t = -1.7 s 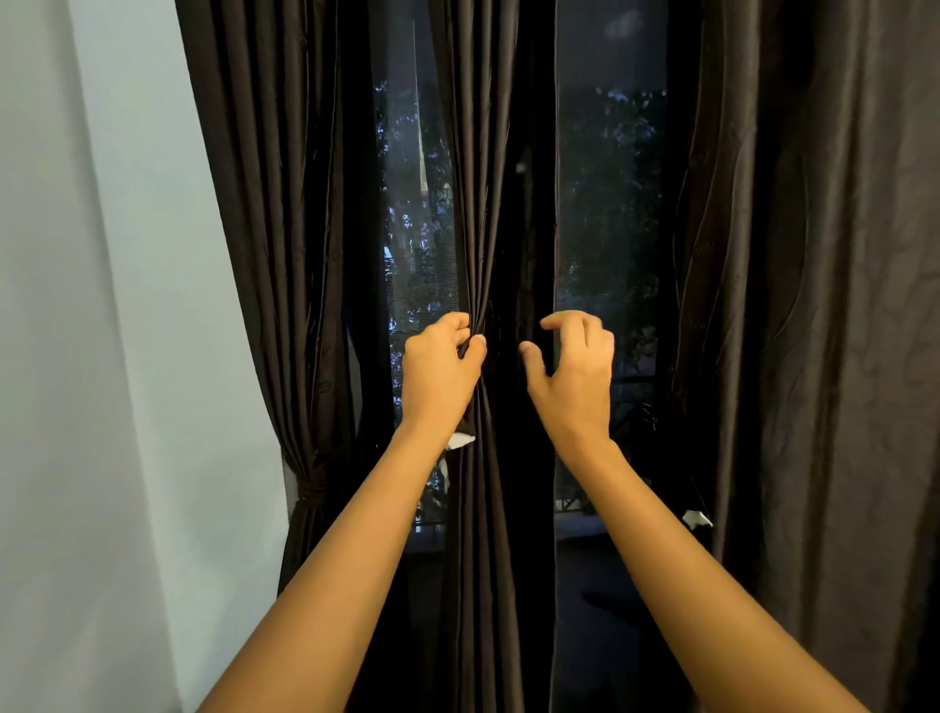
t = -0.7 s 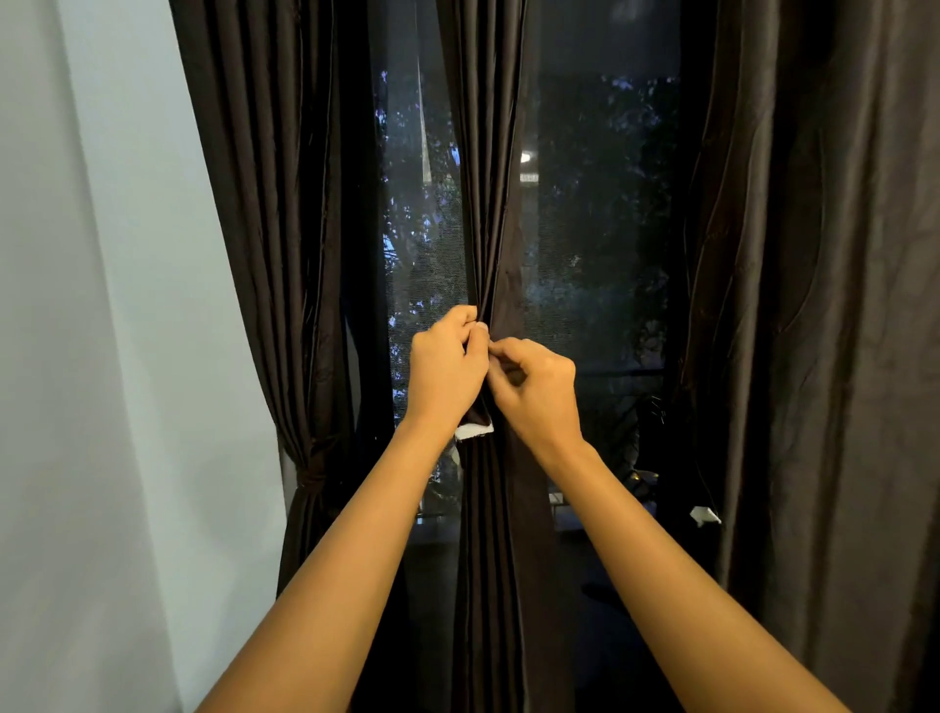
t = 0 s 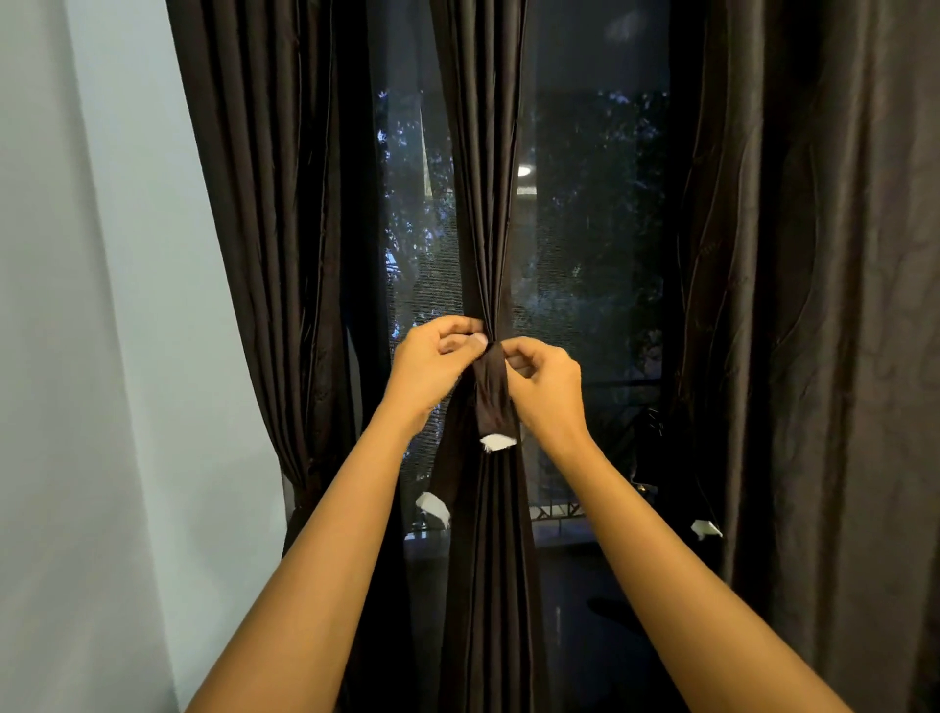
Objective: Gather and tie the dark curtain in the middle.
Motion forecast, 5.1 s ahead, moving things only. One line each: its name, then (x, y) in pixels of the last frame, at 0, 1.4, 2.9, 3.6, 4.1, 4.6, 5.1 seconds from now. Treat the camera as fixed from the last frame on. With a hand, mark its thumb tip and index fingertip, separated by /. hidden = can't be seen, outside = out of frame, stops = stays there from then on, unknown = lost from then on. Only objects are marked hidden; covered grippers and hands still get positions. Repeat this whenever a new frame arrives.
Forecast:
brown tie band with white ends: (492, 382) (490, 374) (494, 377) (500, 372) (502, 368) (498, 351) (497, 352)
left hand: (483, 337)/(485, 324) (482, 345)/(487, 341) (482, 355)/(490, 364) (477, 353)/(478, 358) (487, 341)/(479, 343) (481, 339)/(485, 341) (478, 356)/(481, 336)
right hand: (492, 354)/(488, 357) (484, 360)/(475, 357) (492, 356)/(497, 349) (506, 358)/(516, 363) (493, 360)/(498, 347) (515, 349)/(507, 361) (515, 351)/(519, 347)

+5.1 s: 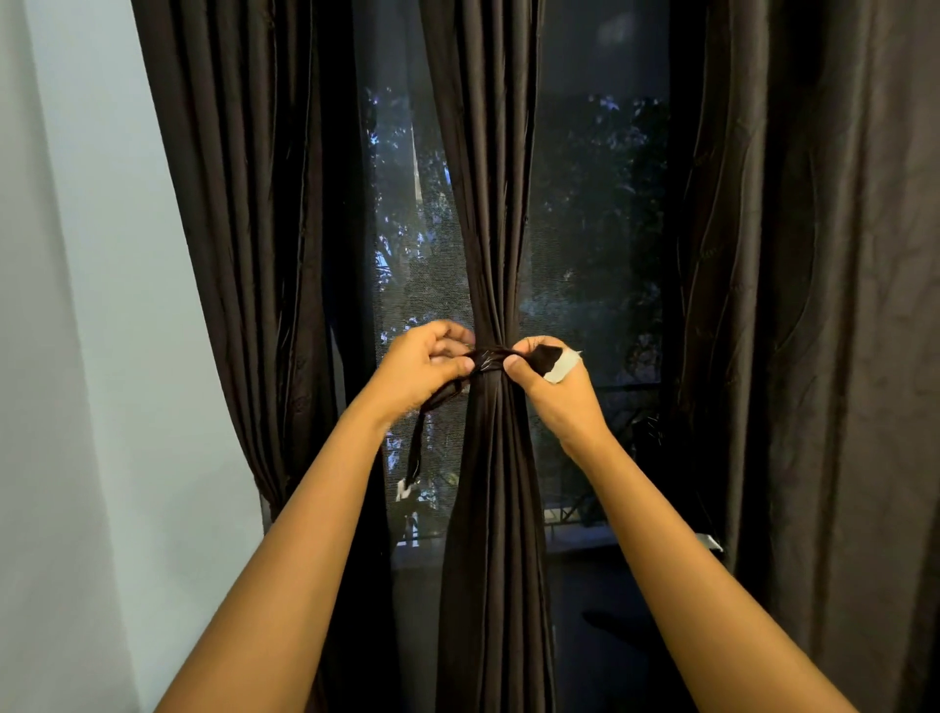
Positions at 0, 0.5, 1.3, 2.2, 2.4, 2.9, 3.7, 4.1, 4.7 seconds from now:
brown tie band with white ends: (489, 362) (493, 359) (495, 355) (497, 358) (496, 359) (511, 358) (523, 383) (504, 360) (497, 392)
left hand: (468, 365)/(472, 344) (471, 348)/(475, 340) (472, 339)/(482, 333) (518, 387)/(494, 345) (529, 379)/(489, 347) (504, 379)/(467, 341) (509, 367)/(531, 368) (503, 393)/(516, 382) (497, 356)/(487, 381)
right hand: (508, 360)/(513, 356) (510, 362)/(515, 357) (511, 357)/(509, 360) (507, 356)/(530, 374) (505, 351)/(523, 357) (541, 323)/(566, 361) (529, 356)/(523, 380) (564, 342)/(532, 332) (498, 411)/(499, 403)

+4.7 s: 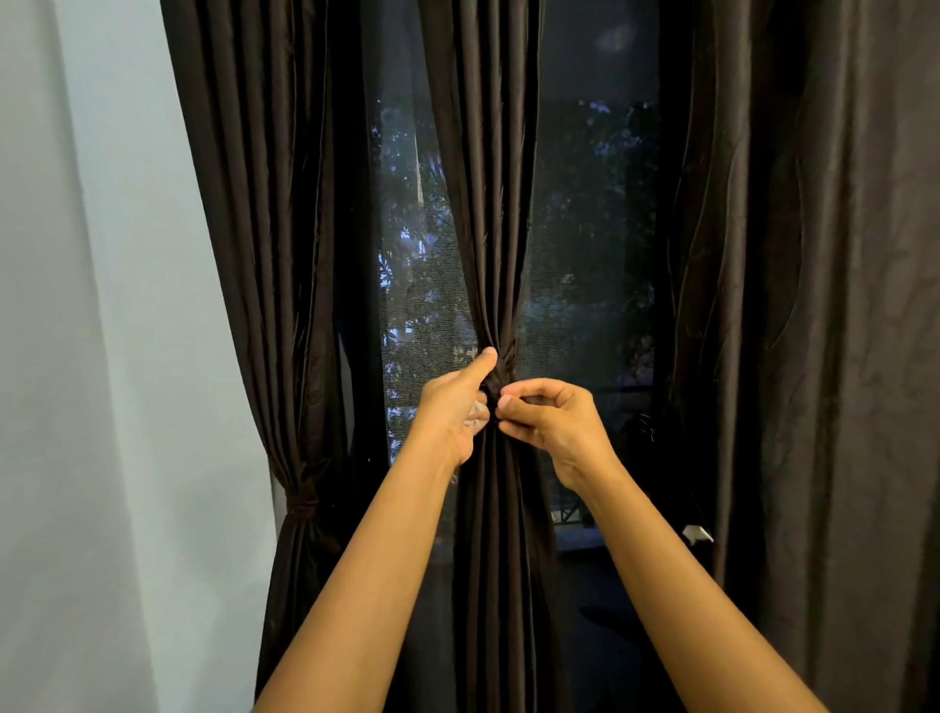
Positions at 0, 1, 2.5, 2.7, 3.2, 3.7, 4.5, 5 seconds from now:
dark brown curtain: (496, 312) (463, 306) stops
brown tie band with white ends: (496, 385) (490, 386) (477, 365) (479, 367) (485, 371) (489, 387) (483, 364) (490, 368)
left hand: (497, 352)/(488, 375) (489, 373)/(493, 371) (474, 373)/(466, 366) (476, 377)/(467, 369) (485, 389)/(473, 384) (485, 405)/(480, 402) (472, 412)/(467, 422) (482, 423)/(475, 439)
right hand: (497, 403)/(499, 395) (490, 366)/(482, 376) (494, 351)/(500, 361) (487, 350)/(502, 367) (499, 349)/(503, 340) (489, 361)/(486, 352) (480, 310)/(486, 304) (488, 319)/(499, 311)

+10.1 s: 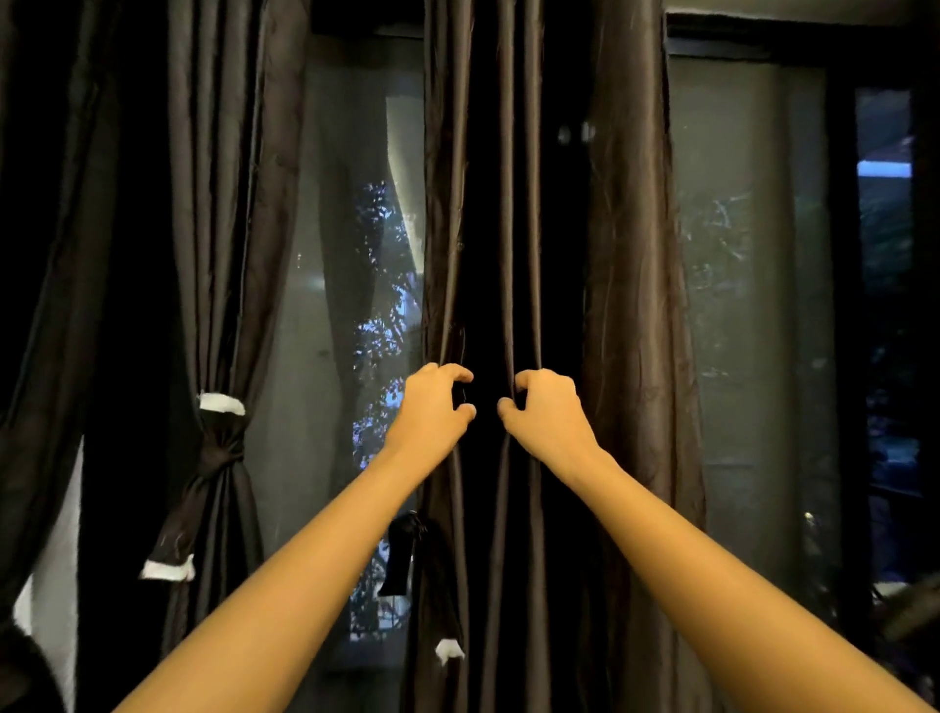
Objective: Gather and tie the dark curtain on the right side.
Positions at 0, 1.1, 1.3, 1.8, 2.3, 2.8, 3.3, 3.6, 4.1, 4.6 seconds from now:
dark brown curtain: (543, 345) (536, 481) (533, 482) (534, 484) (541, 485) (548, 486) (552, 480) (537, 485) (527, 480) (522, 479)
left hand: (470, 402)/(470, 369) (446, 585)/(442, 570) (445, 585)/(440, 567) (454, 579)/(473, 584) (475, 572)/(474, 612) (507, 585)/(508, 618) (494, 574)/(496, 619) (508, 573)/(505, 623) (499, 574)/(498, 611) (503, 579)/(500, 586)
right hand: (502, 398)/(509, 403) (477, 634)/(464, 605) (464, 628)/(452, 591) (471, 635)/(464, 613) (469, 655)/(472, 642) (471, 651)/(481, 594) (619, 589)/(687, 530) (565, 630)/(561, 563) (511, 626)/(492, 608) (528, 633)/(507, 601)

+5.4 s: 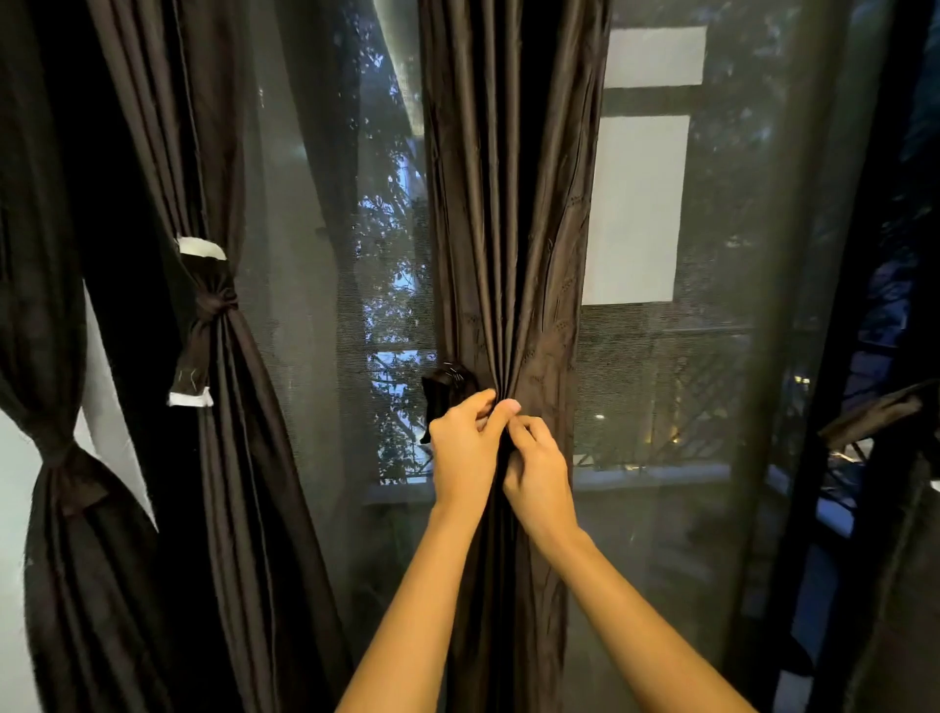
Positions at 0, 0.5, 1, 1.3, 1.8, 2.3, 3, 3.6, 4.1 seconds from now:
left hand: (509, 398)/(490, 385) (508, 397)/(497, 391) (493, 395)/(491, 401) (501, 393)/(500, 412) (499, 391)/(496, 409) (493, 399)/(491, 408) (490, 399)/(500, 399) (467, 358)/(434, 357) (474, 367)/(465, 351)
right hand: (515, 447)/(498, 413) (506, 449)/(490, 424) (571, 380)/(578, 372) (523, 402)/(529, 388) (565, 416)/(549, 388) (516, 418)/(513, 394) (503, 417)/(511, 396) (516, 410)/(519, 407) (511, 409)/(516, 407)

